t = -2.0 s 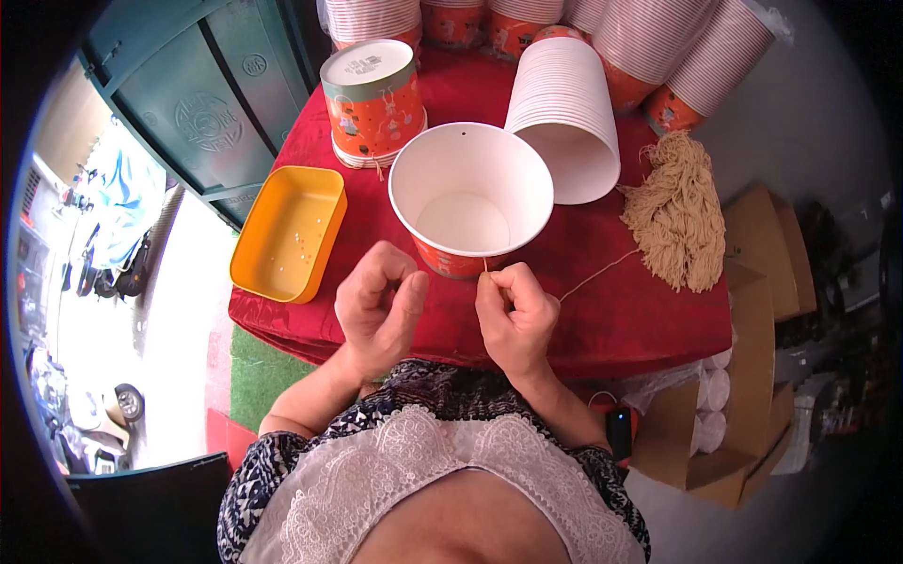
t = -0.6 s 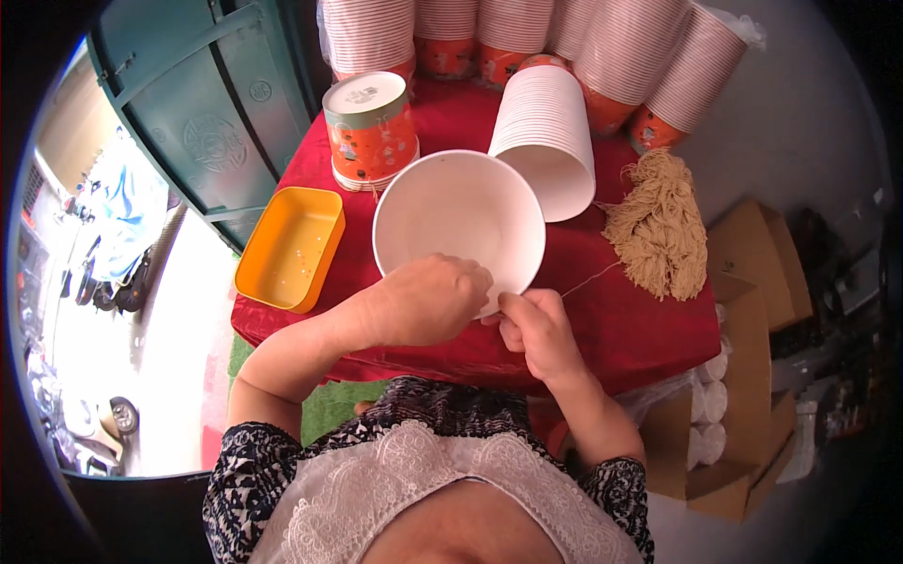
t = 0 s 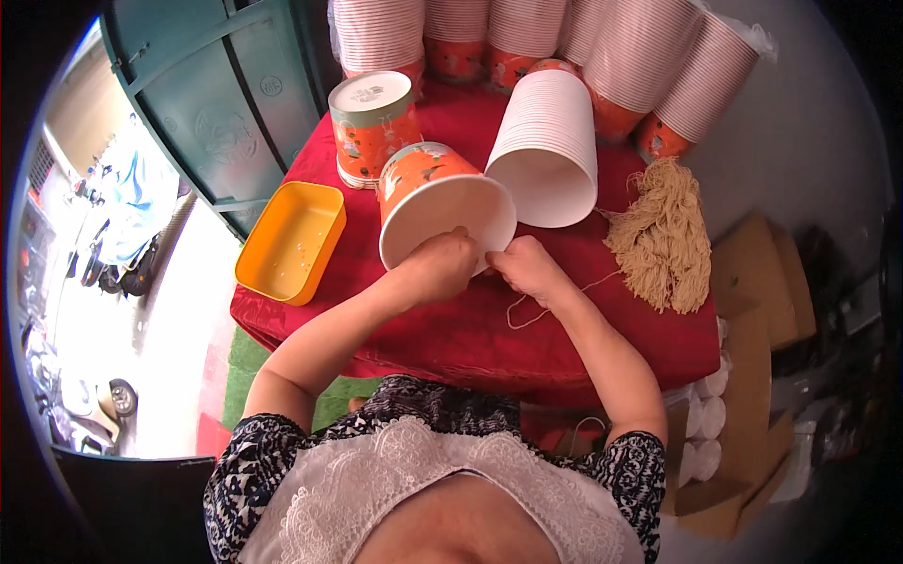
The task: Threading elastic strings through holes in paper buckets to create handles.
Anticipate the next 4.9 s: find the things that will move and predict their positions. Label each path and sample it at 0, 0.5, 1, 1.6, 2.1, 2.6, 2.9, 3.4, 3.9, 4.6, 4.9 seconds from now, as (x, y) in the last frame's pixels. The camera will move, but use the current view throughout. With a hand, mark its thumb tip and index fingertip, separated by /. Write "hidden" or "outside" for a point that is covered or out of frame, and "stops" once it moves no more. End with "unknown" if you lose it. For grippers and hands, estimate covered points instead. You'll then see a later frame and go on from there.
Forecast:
tan elastic string: (536, 319) (540, 317) (563, 299) (577, 289) (516, 305) stops
left hand: (458, 267)/(458, 266) (481, 245)/(473, 251) (481, 247)/(476, 259) (487, 262)/(482, 265) (484, 257)/(482, 259) (482, 259)/(479, 260) (482, 257)/(478, 257) (479, 261)/(474, 258) (472, 269)/(477, 258) (467, 263)/(463, 254) (474, 263)/(466, 256)
right hand: (487, 255)/(495, 275) (490, 249)/(505, 258) (489, 268)/(501, 276) (490, 251)/(488, 253) (498, 246)/(492, 234) (490, 252)/(489, 248) (493, 251)/(495, 250) (490, 262)/(488, 263) (493, 249)/(487, 240) (488, 251)/(478, 239) (489, 254)/(477, 244)

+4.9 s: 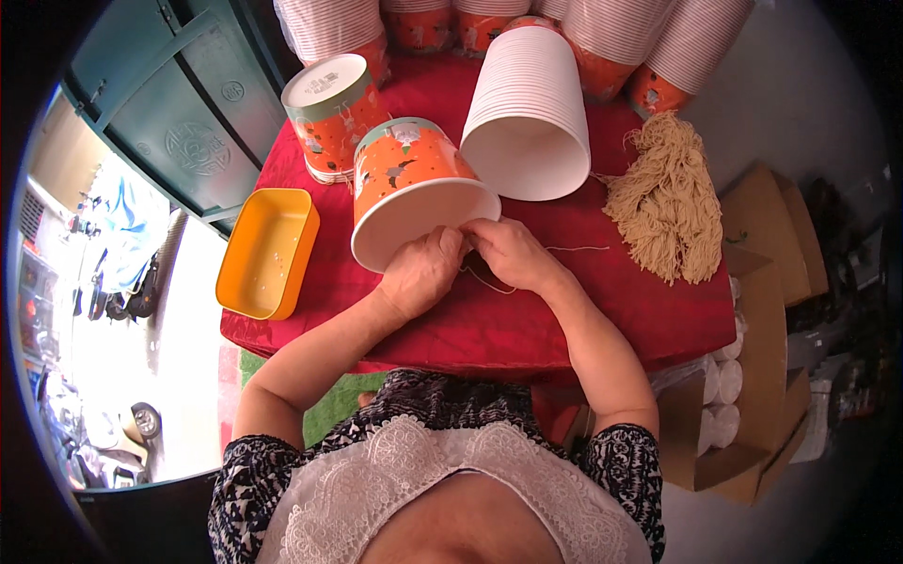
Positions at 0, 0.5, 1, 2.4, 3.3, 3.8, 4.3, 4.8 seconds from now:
tan elastic string: (508, 292) (508, 292) (508, 293) (503, 260) (502, 257) (504, 256) (516, 261) (509, 250)
left hand: (460, 249)/(449, 242) (454, 255)/(449, 250) (451, 251)/(443, 248) (469, 232)/(463, 243) (467, 236)/(462, 244) (466, 255)/(462, 247) (464, 249)/(461, 244) (462, 237)/(460, 237)
right hand: (475, 238)/(461, 227) (473, 249)/(473, 242) (485, 258)/(484, 251) (484, 262)/(490, 255) (486, 258)/(491, 250) (488, 253)/(490, 253) (513, 239)/(512, 247) (484, 241)/(492, 231)

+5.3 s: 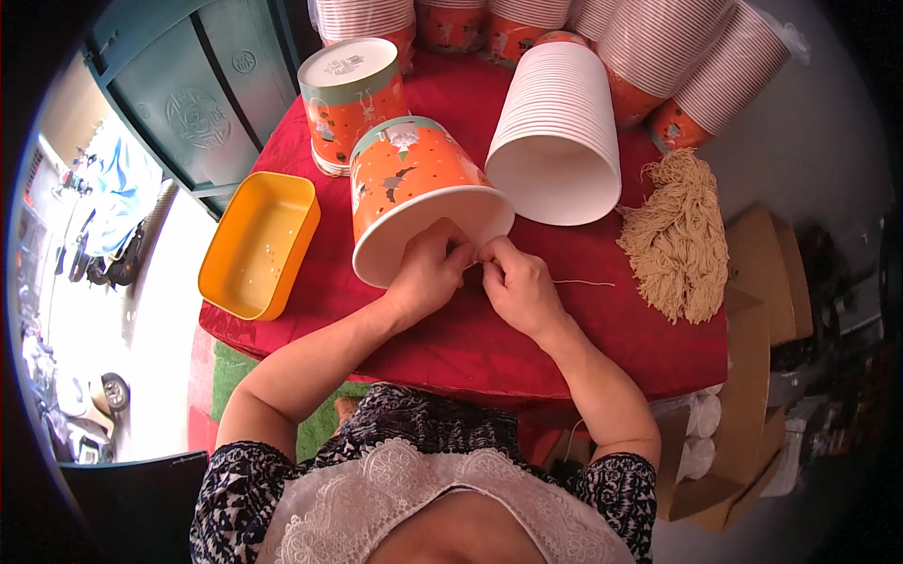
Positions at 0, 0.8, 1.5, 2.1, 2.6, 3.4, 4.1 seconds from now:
left hand: (468, 252)/(462, 253) (461, 245)/(475, 239) (463, 260)/(456, 254) (461, 257)/(459, 251) (463, 255)/(461, 249) (460, 261)/(456, 258) (454, 254)/(450, 253)

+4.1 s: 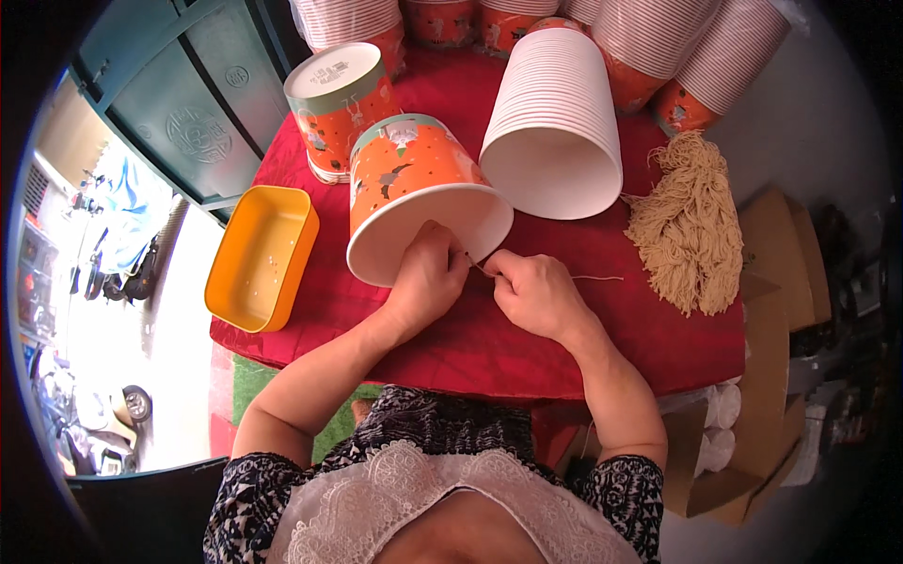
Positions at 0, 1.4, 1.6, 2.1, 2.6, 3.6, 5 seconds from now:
orange patterned paper bucket: (422, 195) (445, 199) (447, 233) (445, 301) (431, 223) (452, 263) (452, 263)
tan elastic string: (511, 278) (534, 285) (533, 276) (540, 263) (570, 319) (470, 317) (465, 304)
left hand: (457, 255)/(453, 254) (472, 352)/(473, 340) (422, 384)/(407, 360) (418, 359)/(418, 231) (457, 294)/(335, 213) (430, 371)/(416, 345) (450, 358)/(448, 355)
right hand: (500, 276)/(494, 269) (522, 222)/(521, 223) (530, 215)/(526, 210) (530, 212)/(516, 202) (596, 381)/(570, 364) (603, 364)/(547, 322) (505, 372)/(510, 377)

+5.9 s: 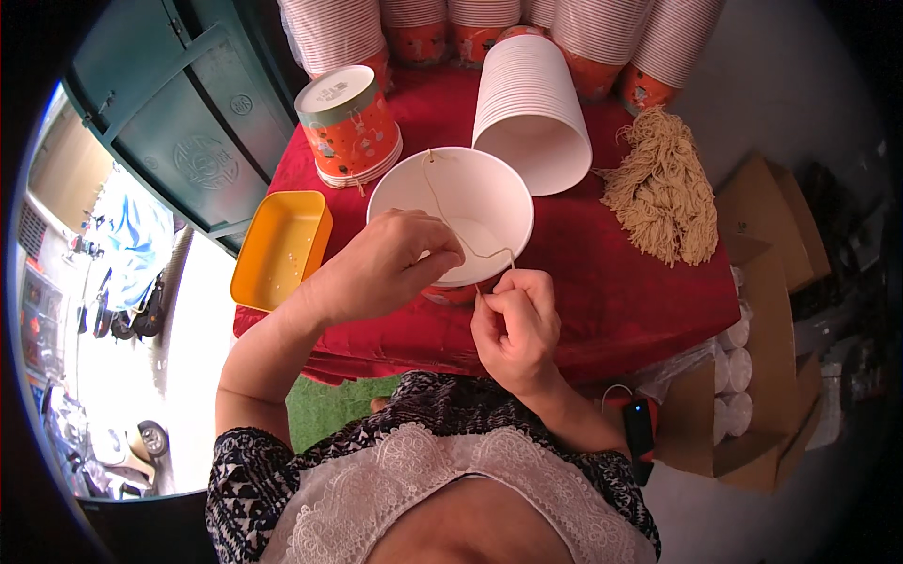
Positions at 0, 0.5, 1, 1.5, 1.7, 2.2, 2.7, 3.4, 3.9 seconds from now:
orange patterned paper bucket: (450, 224) (450, 224) (447, 222) (446, 224) (436, 190) (422, 188) (431, 204) stops
tan elastic string: (468, 250) (486, 257) (490, 245) (474, 243) (462, 223) (424, 212) (458, 246) (450, 244) (469, 258)
left hand: (444, 263)/(451, 259) (462, 275)/(479, 268) (463, 271)/(459, 272) (457, 263)/(448, 265) (442, 247)/(436, 249) (440, 245)/(430, 246) (457, 257)/(456, 260) (462, 248)/(463, 260) (467, 260)/(468, 257)
right hand: (480, 299)/(492, 301) (476, 292)/(488, 295) (476, 292)/(492, 275) (489, 277)/(507, 272) (486, 254)/(499, 257) (467, 250)/(471, 247) (483, 269)/(481, 264) (486, 264)/(472, 232) (505, 252)/(493, 228)

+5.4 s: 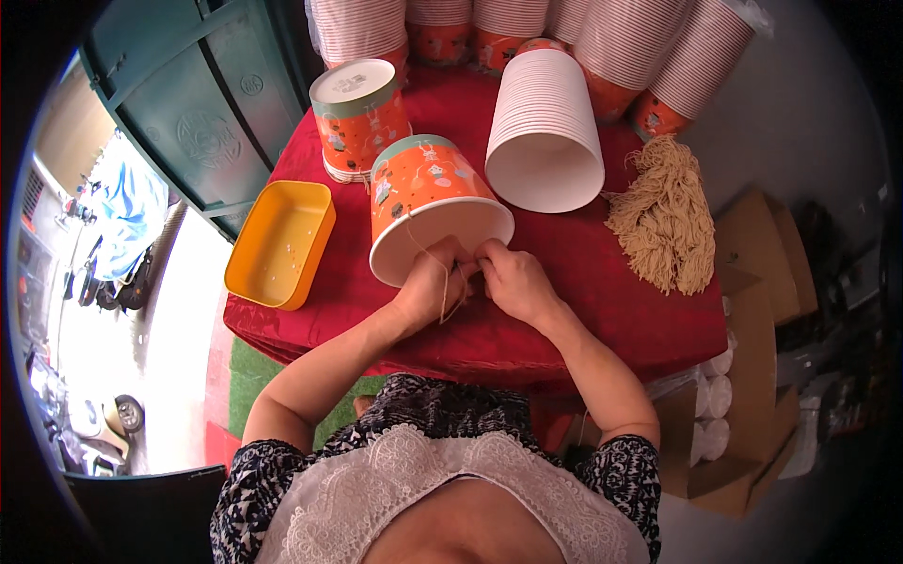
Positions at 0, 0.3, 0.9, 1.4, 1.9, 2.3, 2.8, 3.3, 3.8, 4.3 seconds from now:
tan elastic string: (444, 303) (457, 296) (454, 285) (456, 280) (412, 307) (424, 309) (454, 293) (449, 296) (445, 306) (429, 302)
left hand: (472, 268)/(468, 270) (475, 265)/(468, 256) (471, 267)/(466, 263) (473, 269)/(467, 264) (471, 271)/(469, 265) (468, 272)/(468, 263) (463, 263)/(468, 249) (453, 265)/(452, 253) (459, 268)/(453, 257) (451, 263)/(448, 256)
right hand: (482, 263)/(482, 255) (488, 260)/(487, 255) (482, 270)/(483, 268) (459, 296)/(475, 281) (404, 331)/(395, 303) (497, 248)/(497, 241) (486, 250)/(483, 241) (482, 254)/(474, 242) (481, 257)/(473, 241) (475, 265)/(478, 257)

